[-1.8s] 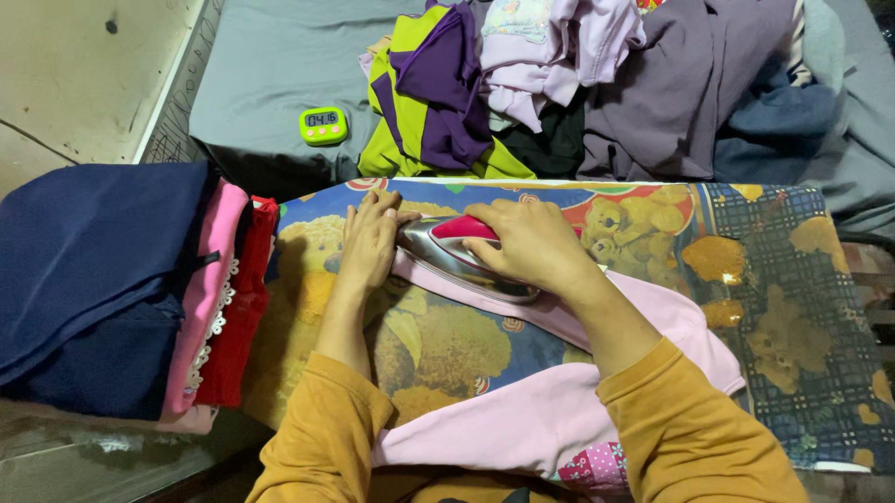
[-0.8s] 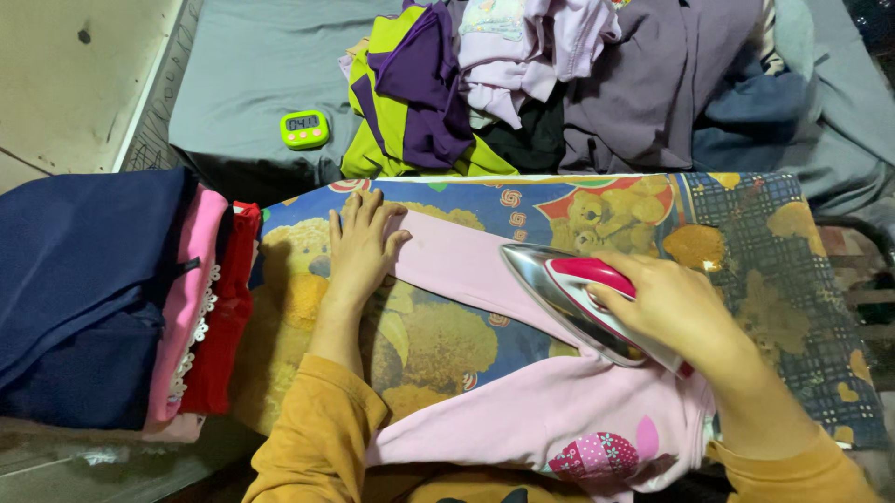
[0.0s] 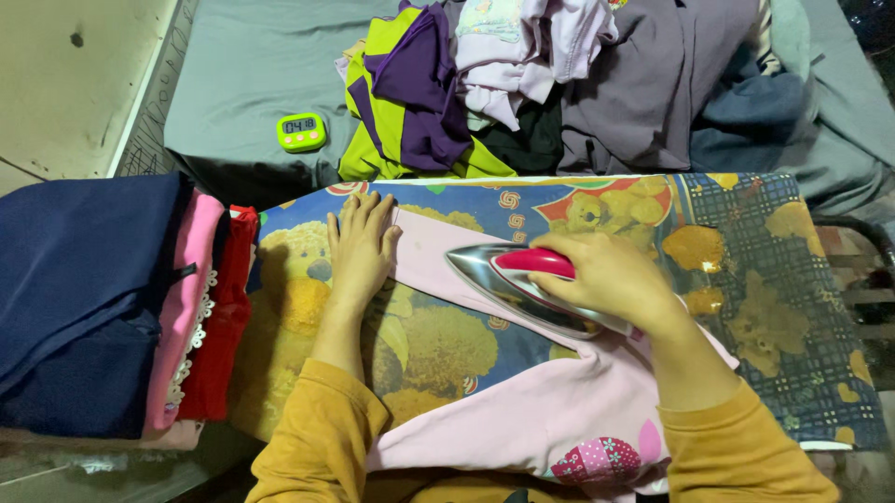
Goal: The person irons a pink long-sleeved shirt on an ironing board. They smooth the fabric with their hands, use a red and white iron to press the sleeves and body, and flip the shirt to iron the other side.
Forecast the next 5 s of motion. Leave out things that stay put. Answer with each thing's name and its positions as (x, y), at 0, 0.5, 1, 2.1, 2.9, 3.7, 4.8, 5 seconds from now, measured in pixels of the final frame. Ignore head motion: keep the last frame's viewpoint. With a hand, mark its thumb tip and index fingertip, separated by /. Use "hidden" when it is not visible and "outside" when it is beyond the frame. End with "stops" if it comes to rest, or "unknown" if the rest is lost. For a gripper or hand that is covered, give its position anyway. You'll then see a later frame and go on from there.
red and white iron: (534, 284) (512, 295) (634, 344) (661, 372) (568, 300) (484, 265) (510, 287) (510, 290)
pink long-sleeved shirt: (587, 380) (585, 382) (592, 390) (590, 384) (594, 384) (568, 385) (589, 381) (591, 379)
left hand: (397, 230)/(388, 197) (397, 231)/(389, 200) (394, 231)/(392, 201) (383, 235)/(402, 228) stops
right hand: (535, 280)/(534, 247) (513, 291)/(503, 264) (637, 335)/(640, 300) (665, 361)/(674, 329) (571, 305)/(563, 267) (469, 259)/(481, 229) (508, 291)/(502, 259) (507, 296)/(504, 260)

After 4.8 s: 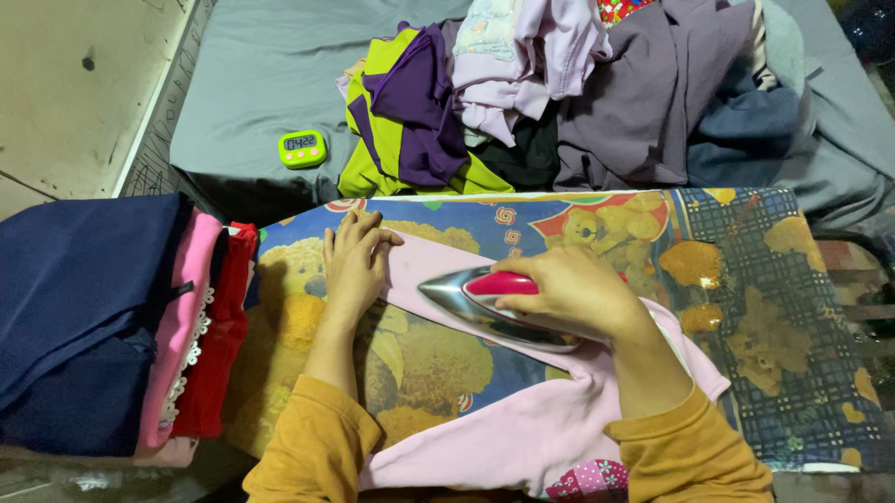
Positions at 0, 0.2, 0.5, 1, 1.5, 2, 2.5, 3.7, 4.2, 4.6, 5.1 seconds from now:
red and white iron: (503, 305) (504, 308) (506, 316) (499, 308) (495, 310) (486, 280) (499, 317) (496, 282) (475, 308) (460, 289) (521, 301)
pink long-sleeved shirt: (587, 398) (588, 397) (587, 398) (587, 397) (587, 396) (577, 400) (587, 400) (581, 398) (581, 399) (565, 402) (584, 398)
right hand: (501, 309)/(496, 276) (500, 314)/(498, 277) (507, 327)/(493, 286) (493, 313)/(492, 274) (492, 315)/(491, 275) (471, 269)/(488, 241) (491, 314)/(494, 280) (482, 269)/(496, 240) (469, 308)/(468, 276) (444, 284)/(453, 253) (511, 290)/(523, 260)

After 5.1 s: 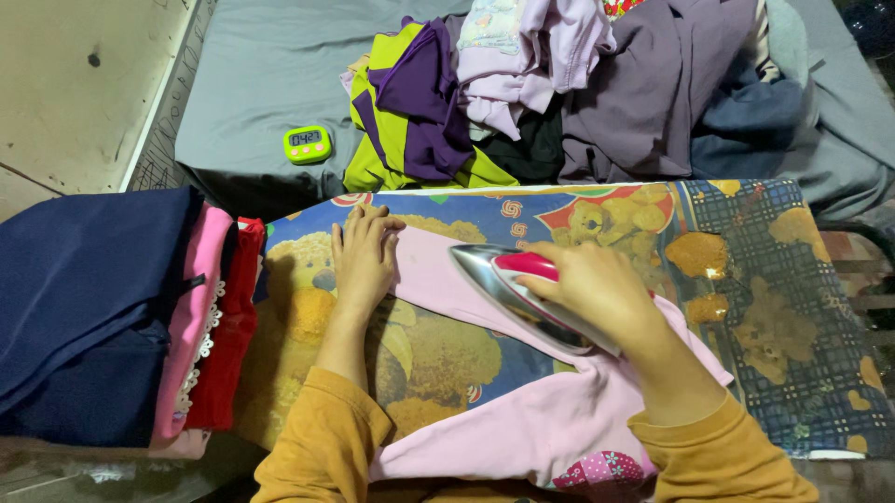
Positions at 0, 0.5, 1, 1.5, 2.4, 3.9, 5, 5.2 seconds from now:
red and white iron: (531, 292) (621, 353) (650, 307) (648, 379) (469, 276) (871, 273) (878, 301) (859, 270)
pink long-sleeved shirt: (594, 388) (591, 397) (603, 387) (592, 403) (569, 399) (608, 382) (599, 382) (599, 379)
right hand: (522, 281)/(533, 252) (614, 343)/(625, 305) (642, 281)/(661, 260) (646, 378)/(647, 334) (452, 272)/(458, 237) (855, 237)/(879, 224) unknown

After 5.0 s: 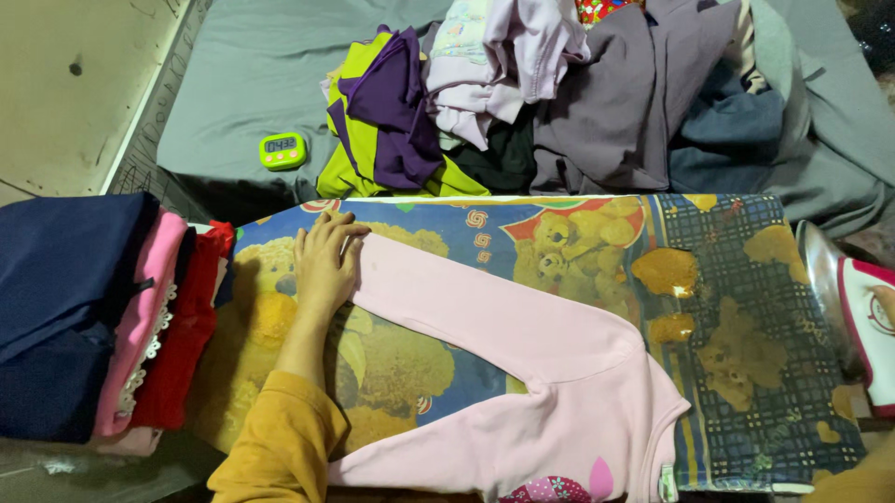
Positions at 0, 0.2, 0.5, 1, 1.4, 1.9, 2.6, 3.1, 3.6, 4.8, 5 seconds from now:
red and white iron: (859, 321) (838, 287) (855, 313) stops
pink long-sleeved shirt: (571, 394) (570, 392) (570, 389) (565, 393) (588, 355) (524, 312) (514, 330) (589, 55) (552, 204) (498, 287) (501, 292)
left hand: (359, 241)/(363, 232) (360, 242)/(364, 232) (362, 245)/(363, 230) (479, 439)/(490, 365) (454, 379)/(461, 356) (394, 218)/(396, 197) (407, 300)/(399, 268) (414, 130)/(395, 88) (374, 232)/(391, 199) (350, 357)/(356, 339) (352, 363)/(358, 349)

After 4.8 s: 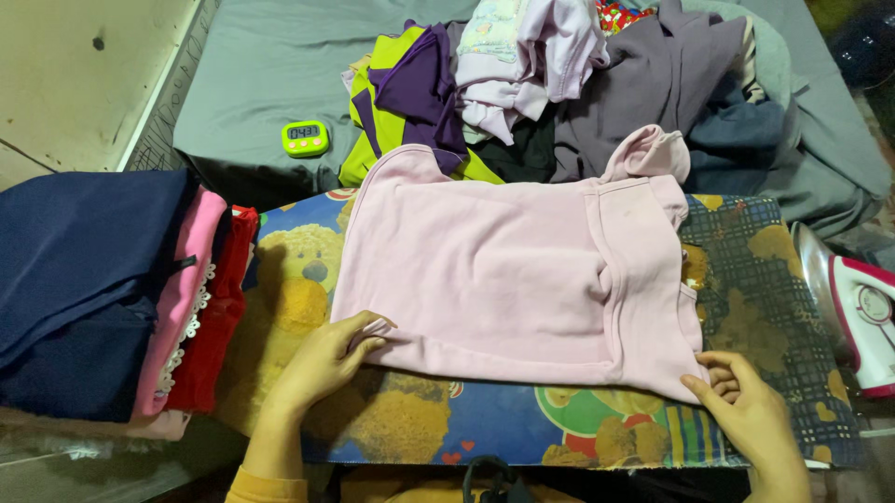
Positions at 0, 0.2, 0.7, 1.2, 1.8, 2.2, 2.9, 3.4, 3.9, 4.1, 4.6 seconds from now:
pink long-sleeved shirt: (524, 279) (528, 284) (530, 291) (528, 282) (530, 294) (539, 299) (538, 295) (527, 292) stops
left hand: (382, 341)/(386, 324) (382, 347)/(387, 334) (406, 279)/(395, 231) (423, 255)/(409, 214) (425, 253)/(411, 212) (424, 257)/(409, 214) (420, 188)/(403, 174) (406, 182)/(399, 170) (390, 217)/(389, 187) (376, 229)/(365, 196) (413, 245)/(400, 199)
right hand: (685, 379)/(700, 360) (718, 388)/(725, 367) (704, 307)/(715, 284) (673, 259)/(686, 252) (666, 337)/(669, 309) (697, 362)/(722, 332) (661, 190)/(669, 194) (614, 209)/(659, 184) (657, 215)/(690, 202) (660, 222)/(684, 214) (665, 207)/(690, 195)

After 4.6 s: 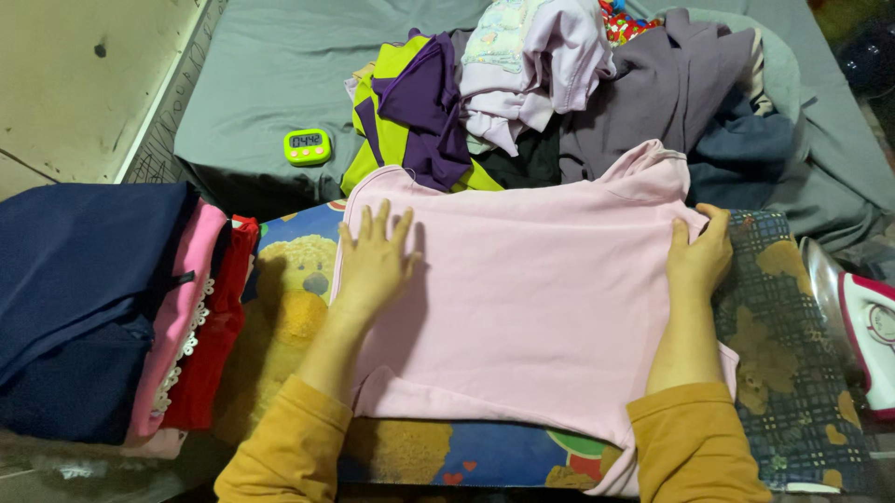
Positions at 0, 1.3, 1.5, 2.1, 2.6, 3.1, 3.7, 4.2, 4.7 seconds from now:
left hand: (419, 257)/(405, 210) (467, 281)/(439, 225) (466, 296)/(444, 240) (465, 421)/(453, 318) (427, 442)/(426, 318) (456, 279)/(433, 215) (458, 271)/(435, 214) (426, 249)/(400, 195) (536, 251)/(507, 200)
right hand: (677, 220)/(704, 208) (669, 312)/(706, 275) (706, 370)/(736, 358) (672, 379)/(713, 352) (594, 464)/(597, 377) (548, 309)/(565, 243) (616, 239)/(652, 207) (576, 244)/(608, 208) (577, 246)/(608, 209)

